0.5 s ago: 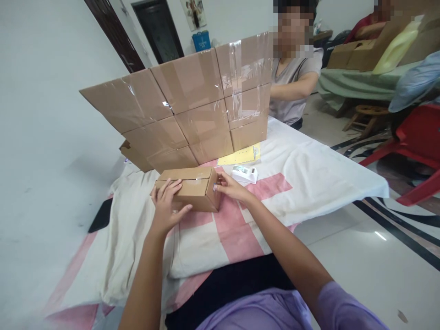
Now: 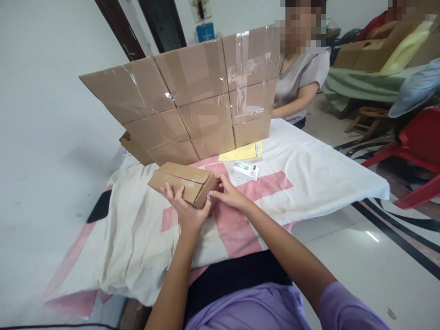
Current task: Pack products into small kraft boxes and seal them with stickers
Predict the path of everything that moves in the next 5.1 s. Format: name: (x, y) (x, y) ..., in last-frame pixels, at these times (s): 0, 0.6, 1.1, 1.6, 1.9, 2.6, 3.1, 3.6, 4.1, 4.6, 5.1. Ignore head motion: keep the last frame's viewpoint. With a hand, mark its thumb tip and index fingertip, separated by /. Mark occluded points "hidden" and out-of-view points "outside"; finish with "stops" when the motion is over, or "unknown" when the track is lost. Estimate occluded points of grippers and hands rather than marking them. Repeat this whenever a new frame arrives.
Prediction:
small kraft box: (183, 183) (183, 184) (182, 184) (182, 184) (183, 185) (310, 143) (293, 124) (289, 120) (289, 123) (289, 123) hidden
left hand: (209, 196)/(185, 187) (208, 197)/(186, 188) (209, 196)/(185, 188) (208, 197)/(184, 188) (207, 198)/(184, 189) (322, 158)/(316, 141) (302, 132)/(299, 121) (294, 124)/(289, 111) (259, 133)/(263, 135) (115, 166)/(117, 168) (115, 157)/(112, 157)
right hand: (209, 193)/(214, 183) (209, 192)/(214, 184) (208, 193)/(206, 181) (207, 195)/(208, 185) (205, 196)/(209, 187) (323, 159)/(329, 154) (309, 138)/(313, 137) (309, 139)/(312, 140) (308, 138)/(310, 148) (211, 142)/(220, 150) (115, 153)/(124, 147)

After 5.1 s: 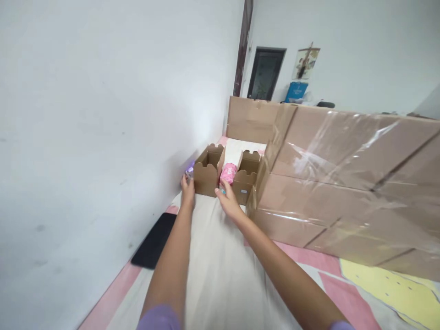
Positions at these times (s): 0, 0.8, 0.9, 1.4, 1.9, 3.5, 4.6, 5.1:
small kraft box: (208, 171) (207, 168) (208, 166) (235, 252) hidden hidden hidden hidden
purple tissue pack: (190, 170) (190, 170) (190, 170) (190, 170) (200, 193) hidden hidden hidden
left hand: (194, 174)/(190, 171) (191, 175)/(189, 168) (189, 174)/(187, 167) (176, 227)/(183, 222) (203, 201)/(200, 189) unknown
right hand: (214, 188)/(218, 177) (208, 195)/(217, 176) (207, 196)/(216, 177) outside (302, 288)/(305, 265) unknown

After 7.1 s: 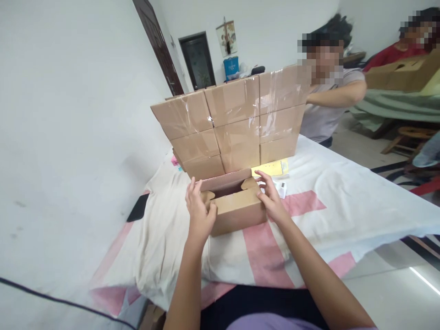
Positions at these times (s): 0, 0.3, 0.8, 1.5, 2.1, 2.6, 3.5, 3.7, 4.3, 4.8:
left hand: (210, 202)/(203, 181) (213, 201)/(220, 186) (229, 213)/(225, 197) stops
right hand: (257, 191)/(256, 173) (269, 185)/(264, 179) (279, 181)/(278, 186) (273, 182)/(277, 186) (267, 178)/(275, 185) (268, 180)/(277, 184) (277, 175)/(283, 182) (277, 174)/(283, 181) (279, 181)/(281, 186) (279, 186)/(285, 188)

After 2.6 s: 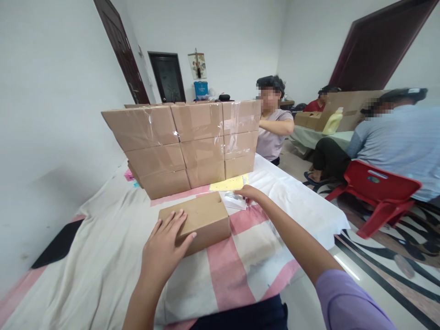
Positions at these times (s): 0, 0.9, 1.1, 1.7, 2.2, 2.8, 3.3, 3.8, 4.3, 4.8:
right hand: (232, 194)/(239, 197) (240, 189)/(244, 195) (239, 188)/(244, 194) (241, 194)/(243, 198) (241, 199)/(246, 201) (241, 198)/(244, 200) (242, 194)/(247, 198) (241, 198)/(244, 201) (241, 192)/(245, 199) (243, 194)/(248, 195)

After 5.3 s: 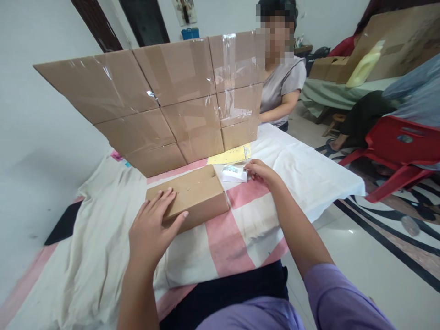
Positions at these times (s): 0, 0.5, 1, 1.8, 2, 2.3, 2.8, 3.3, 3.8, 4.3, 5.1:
small kraft box: (188, 199) (188, 199) (188, 199) (188, 199) (188, 199) (188, 199) (192, 198) (195, 197) (198, 195) stops
piece of clear tape: hidden hidden (247, 164) (209, 197) (188, 215) (179, 224) (154, 200) (159, 197) (164, 193) (164, 191) hidden
left hand: (184, 211)/(176, 193) (185, 211)/(176, 193) (184, 211)/(176, 193) (182, 205)/(180, 192) (184, 215)/(182, 207) (178, 224)/(177, 226) (149, 199)/(150, 203) (157, 193)/(156, 198) (163, 194)/(161, 197) (165, 191)/(162, 184) (163, 196)/(161, 184)
right hand: (243, 169)/(248, 167) (244, 171)/(249, 166) (248, 175)/(249, 166) (212, 192)/(224, 186) (195, 213)/(201, 212) (188, 223)/(189, 226) (194, 179)/(188, 177) (195, 180)/(189, 180) stops

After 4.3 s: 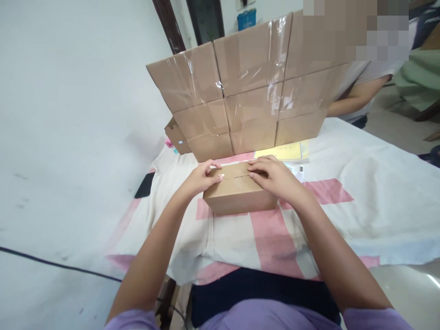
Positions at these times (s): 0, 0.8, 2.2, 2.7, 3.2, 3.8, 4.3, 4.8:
small kraft box: (240, 187) (240, 187) (240, 187) (240, 187) (240, 187) (240, 187) (215, 187) (212, 190)
small white and blue sticker: (181, 142) (181, 142) (166, 143) (167, 144) (158, 128) (200, 139) (256, 154) (250, 161)
piece of clear tape: (222, 177) hidden (204, 159) (204, 159) (204, 159) (204, 159) hidden hidden
left hand: (224, 177)/(220, 171) (222, 181)/(219, 170) (169, 145)/(166, 146) (168, 145)/(168, 147) (159, 132)/(160, 137) (231, 166)/(230, 156) (208, 159)/(207, 151) (207, 161)/(207, 150)
right hand: (252, 173)/(246, 172) (252, 173)/(246, 172) (236, 165)/(227, 155) unknown

